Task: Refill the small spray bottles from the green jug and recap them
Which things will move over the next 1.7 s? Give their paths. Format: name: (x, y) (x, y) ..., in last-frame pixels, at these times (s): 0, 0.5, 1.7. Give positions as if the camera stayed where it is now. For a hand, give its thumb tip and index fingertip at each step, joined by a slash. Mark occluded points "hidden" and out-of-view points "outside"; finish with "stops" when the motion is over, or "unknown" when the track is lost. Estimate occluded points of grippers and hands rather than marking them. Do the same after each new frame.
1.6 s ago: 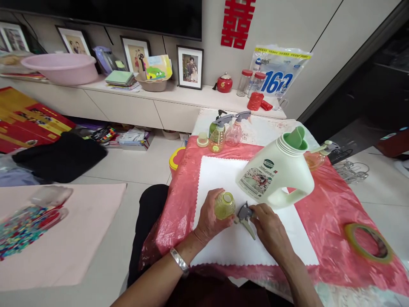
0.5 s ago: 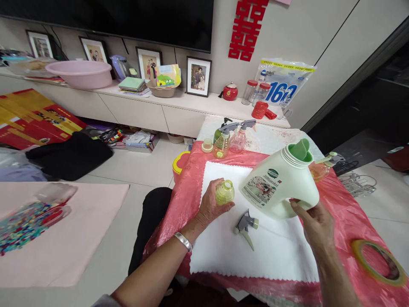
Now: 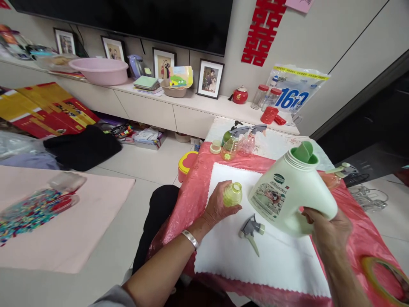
pale green detergent jug: (291, 193) (320, 222) (318, 224)
right hand: (306, 207)/(310, 211) (358, 235)/(354, 221) (338, 223)/(328, 202)

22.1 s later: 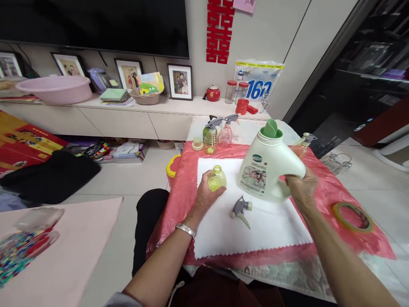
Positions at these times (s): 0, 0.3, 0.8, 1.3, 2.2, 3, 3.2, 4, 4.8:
small yellow spray bottle: (217, 179) (217, 180) (217, 180) (216, 180) (218, 181) (227, 204) stops
grey trigger spray head: (240, 209) (240, 209) (240, 209) (240, 209) (239, 211) (335, 190) (308, 185) (241, 192) (238, 193)
left hand: (225, 188)/(213, 172) (226, 188)/(214, 172) (224, 188)/(213, 173) (225, 188)/(213, 172) (227, 193)/(215, 173) (238, 218)/(223, 189) stops
right hand: (286, 172)/(289, 175) (283, 166)/(284, 173) (282, 166)/(282, 168) (280, 175)/(283, 176) (251, 211)/(244, 208) (304, 185)/(306, 170) (279, 181)/(283, 167) (232, 194)/(229, 185) (231, 195)/(226, 189)

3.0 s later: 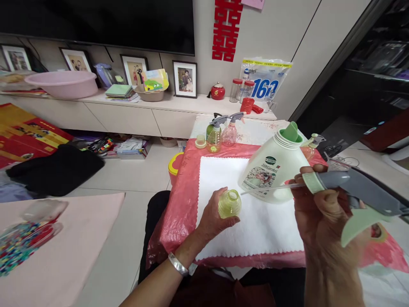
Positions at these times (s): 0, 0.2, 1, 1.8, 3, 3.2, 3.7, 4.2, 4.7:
small yellow spray bottle: (229, 204) (230, 204) (229, 204) (228, 204) (234, 210) stops
grey trigger spray head: (355, 194) (322, 188) (245, 192) (242, 193) (237, 192) (237, 192) (231, 193) (231, 191) (232, 189)
left hand: (241, 219)/(226, 189) (241, 220)/(226, 189) (242, 220)/(226, 188) (241, 219)/(228, 188) (234, 192)/(231, 191) (234, 192)/(231, 191) (236, 196)/(231, 189) (233, 194)/(230, 189) (232, 193)/(230, 190)
right hand: (317, 187)/(319, 171) (288, 182)/(293, 167) (236, 194)/(232, 184) (235, 195)/(230, 188) (236, 199)/(229, 188) (242, 196)/(230, 186) (235, 199)/(229, 192) (238, 201)/(228, 187) (238, 202)/(230, 191)

